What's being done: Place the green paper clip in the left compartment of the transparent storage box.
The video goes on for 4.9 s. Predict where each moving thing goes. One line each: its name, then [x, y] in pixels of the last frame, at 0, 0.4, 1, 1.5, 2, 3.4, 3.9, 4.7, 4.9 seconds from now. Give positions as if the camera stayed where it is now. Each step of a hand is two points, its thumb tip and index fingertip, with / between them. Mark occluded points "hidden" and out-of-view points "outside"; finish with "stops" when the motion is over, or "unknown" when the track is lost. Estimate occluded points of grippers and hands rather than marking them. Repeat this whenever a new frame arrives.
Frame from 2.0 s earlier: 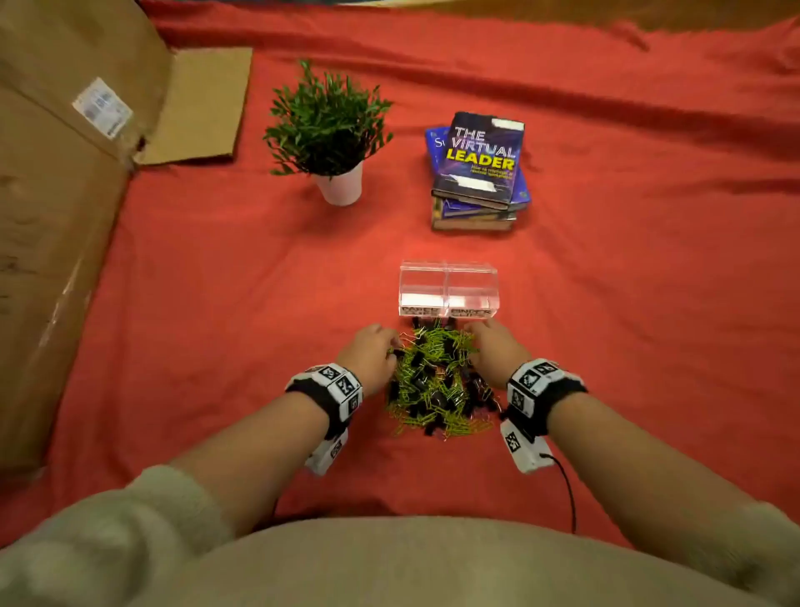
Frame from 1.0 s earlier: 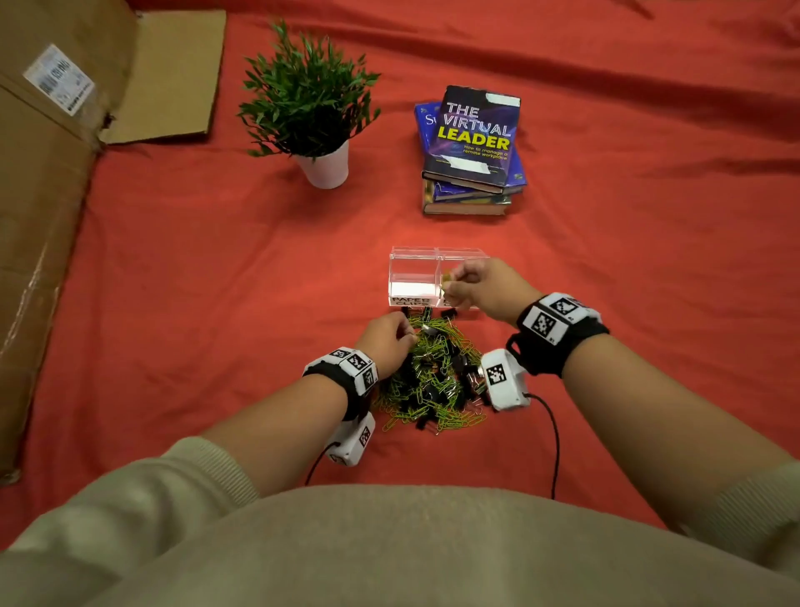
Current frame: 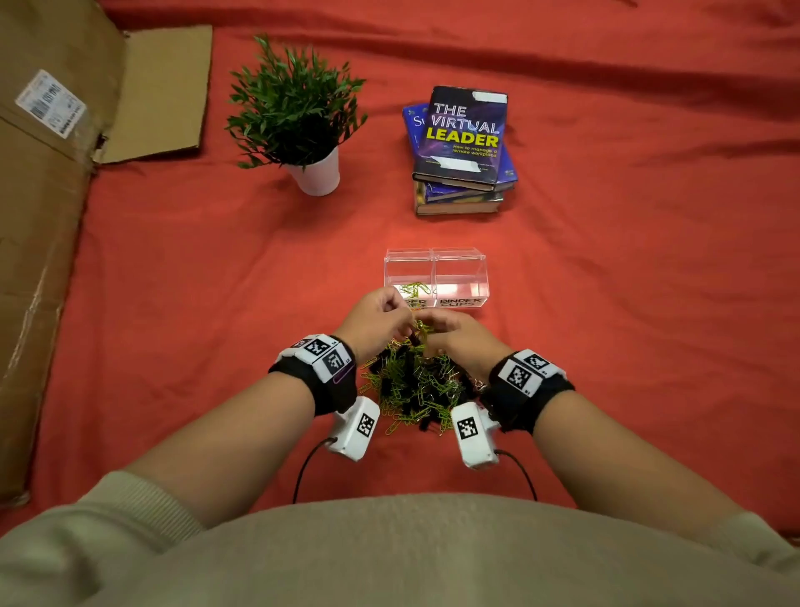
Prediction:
tangled bunch of green paper clips: [420, 330] [409, 332] [417, 335] [416, 343] [416, 337] [420, 296] [411, 289] stops
black binder clip: hidden hidden [438, 339] [437, 337] [454, 332] [483, 340] stops
left hand: [408, 315]/[408, 314] [392, 315]/[392, 315] [396, 326]/[415, 327] [408, 331]/[426, 332] [389, 324]/[407, 332] [404, 344]/[410, 336] [388, 353]/[393, 339] [403, 337]/[405, 330] [401, 336]/[407, 332]
right hand: [423, 347]/[405, 318] [423, 343]/[416, 338] [441, 328]/[425, 339] [439, 326]/[422, 337] [458, 319]/[439, 329] [425, 299]/[424, 303] [417, 275]/[414, 272] [451, 325]/[452, 330] [451, 321]/[438, 316]

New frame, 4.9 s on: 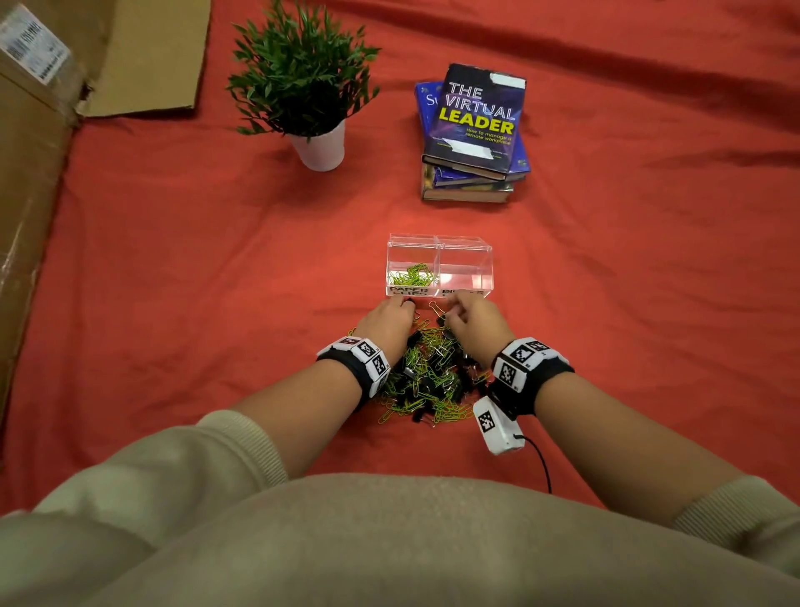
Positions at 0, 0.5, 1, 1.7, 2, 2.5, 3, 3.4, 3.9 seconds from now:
black binder clip: hidden hidden hidden hidden hidden [375, 322] [345, 319] stops
green paper clips: hidden hidden [435, 319] [413, 241] hidden hidden hidden hidden hidden
left hand: [400, 324]/[406, 320] [389, 326]/[396, 320] [395, 265]/[407, 261] [399, 342]/[422, 321] [406, 340]/[414, 321] [378, 321]/[379, 308] [347, 319]/[344, 305] [374, 341]/[367, 321] [374, 334]/[384, 332]
right hand: [453, 312]/[440, 307] [431, 342]/[430, 331] [432, 324]/[434, 329] [413, 246]/[413, 248] [438, 278]/[426, 269] [416, 330]/[413, 310] [424, 350]/[409, 319] [414, 356]/[411, 342] [426, 334]/[428, 334]

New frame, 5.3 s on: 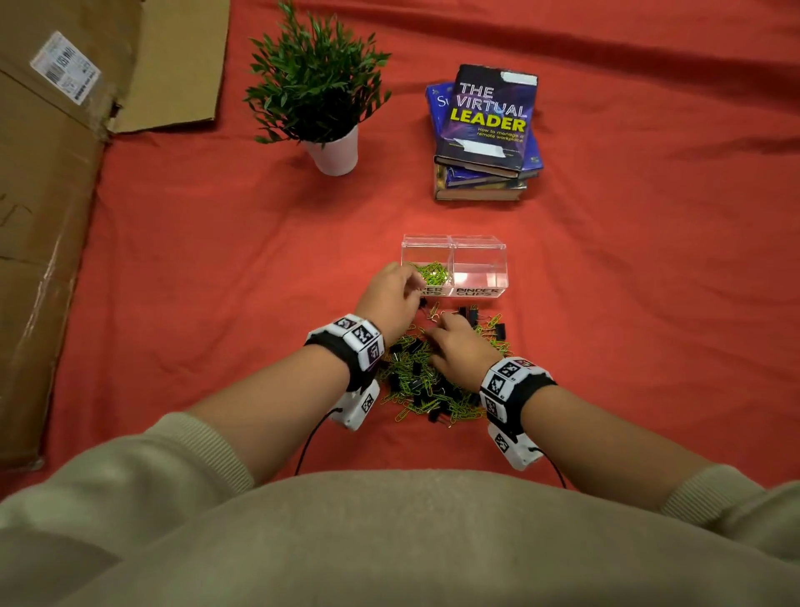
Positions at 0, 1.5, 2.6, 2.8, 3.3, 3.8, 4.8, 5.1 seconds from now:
green paper clips: hidden hidden hidden hidden hidden hidden [443, 320] [453, 269]
left hand: [415, 290]/[423, 287] [415, 266]/[416, 265] [394, 349]/[391, 344] [416, 350]/[407, 333] [409, 345]/[414, 338] [410, 329]/[415, 327] [414, 275]/[420, 268] [424, 260]/[431, 255]
right hand: [433, 355]/[428, 327] [440, 290]/[436, 297] [433, 366]/[436, 357] [434, 364]/[440, 357] [438, 303]/[444, 312] [433, 305]/[429, 307] [439, 323]/[442, 328] [449, 276]/[454, 279]

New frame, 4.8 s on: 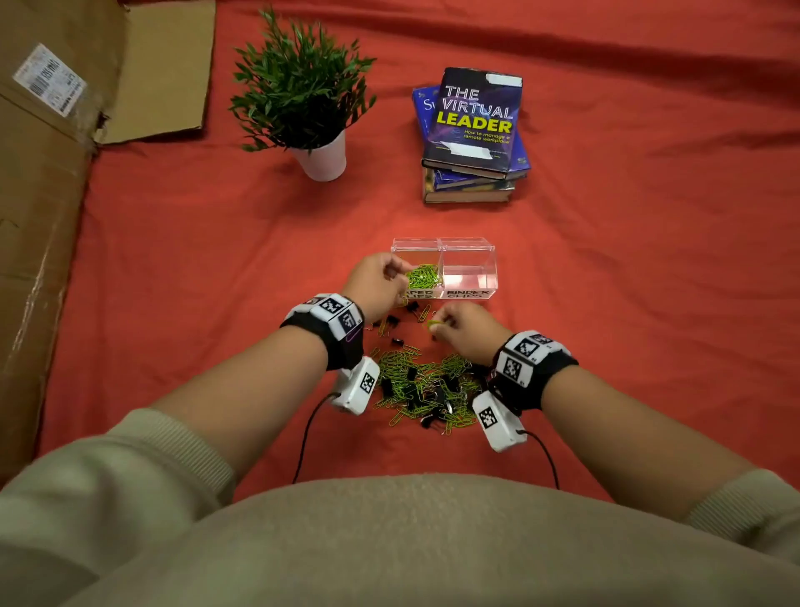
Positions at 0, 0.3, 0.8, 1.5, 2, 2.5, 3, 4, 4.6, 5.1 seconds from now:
green paper clips: [434, 323] [442, 272] hidden hidden hidden hidden hidden hidden hidden hidden
left hand: [403, 279]/[409, 272] [413, 264]/[420, 258] [372, 329]/[377, 326] [378, 331]/[377, 321] [388, 312]/[391, 307] [385, 324]/[389, 317] [398, 321]/[404, 321] [381, 306]/[384, 312] [392, 343]/[391, 350] [386, 368]/[380, 357]
right hand: [430, 326]/[432, 331] [438, 279]/[443, 282] [392, 324]/[395, 319] [440, 317]/[424, 305] [446, 327]/[433, 315] [456, 324]/[438, 314] [429, 344]/[433, 354] [428, 369]/[431, 366] [433, 343]/[428, 347] [402, 374]/[403, 350]

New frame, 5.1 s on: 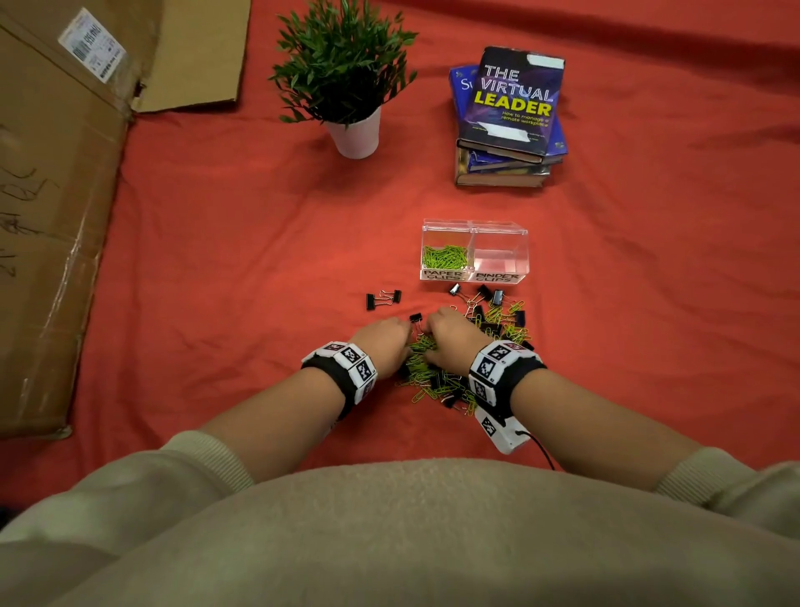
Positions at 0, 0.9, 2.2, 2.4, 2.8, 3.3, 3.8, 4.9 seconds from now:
green paper clips: hidden hidden hidden hidden hidden [453, 312] hidden [432, 314]
left hand: [412, 346]/[405, 335] [415, 327]/[410, 328] [402, 336]/[393, 326] [416, 345]/[402, 322] [411, 340]/[406, 332] [384, 316]/[401, 311] [384, 347]/[387, 338] [390, 346]/[389, 335]
right hand: [427, 353]/[429, 330] [457, 257]/[464, 260] [442, 348]/[445, 341] [431, 358]/[434, 340] [442, 356]/[436, 345] [456, 321]/[443, 314] [434, 338]/[449, 340] [431, 319]/[428, 320]

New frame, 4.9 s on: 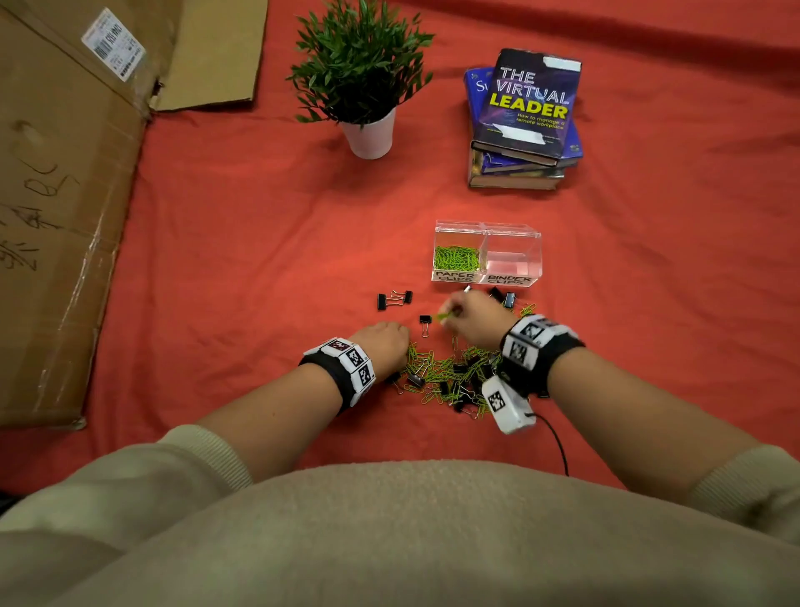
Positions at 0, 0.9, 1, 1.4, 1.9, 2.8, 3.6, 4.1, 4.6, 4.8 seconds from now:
green paper clips: hidden hidden hidden hidden hidden hidden [450, 326] [451, 341] stops
black binder clip: hidden [388, 373] [388, 373] [388, 373] [388, 373] hidden [386, 339] stops
black binder clip: [415, 380] [415, 380] [415, 380] [415, 380] [415, 380] [415, 380] [415, 380] [415, 380] [408, 381] [396, 376]
left hand: [401, 347]/[399, 335] [450, 251]/[450, 248] [453, 252]/[454, 244] [415, 330]/[416, 323] [377, 344]/[382, 341] [404, 377]/[399, 358] [391, 364]/[389, 353] [397, 356]/[406, 349] [419, 385]/[402, 374] [403, 383]/[398, 365]
right hand: [443, 320]/[439, 321] [456, 341]/[464, 329] [465, 341]/[465, 331] [455, 341]/[462, 328] [456, 321]/[442, 327] [434, 364]/[433, 355] [455, 338]/[456, 338] [447, 348]/[453, 351] [452, 351]/[451, 353] [457, 347]/[455, 353]

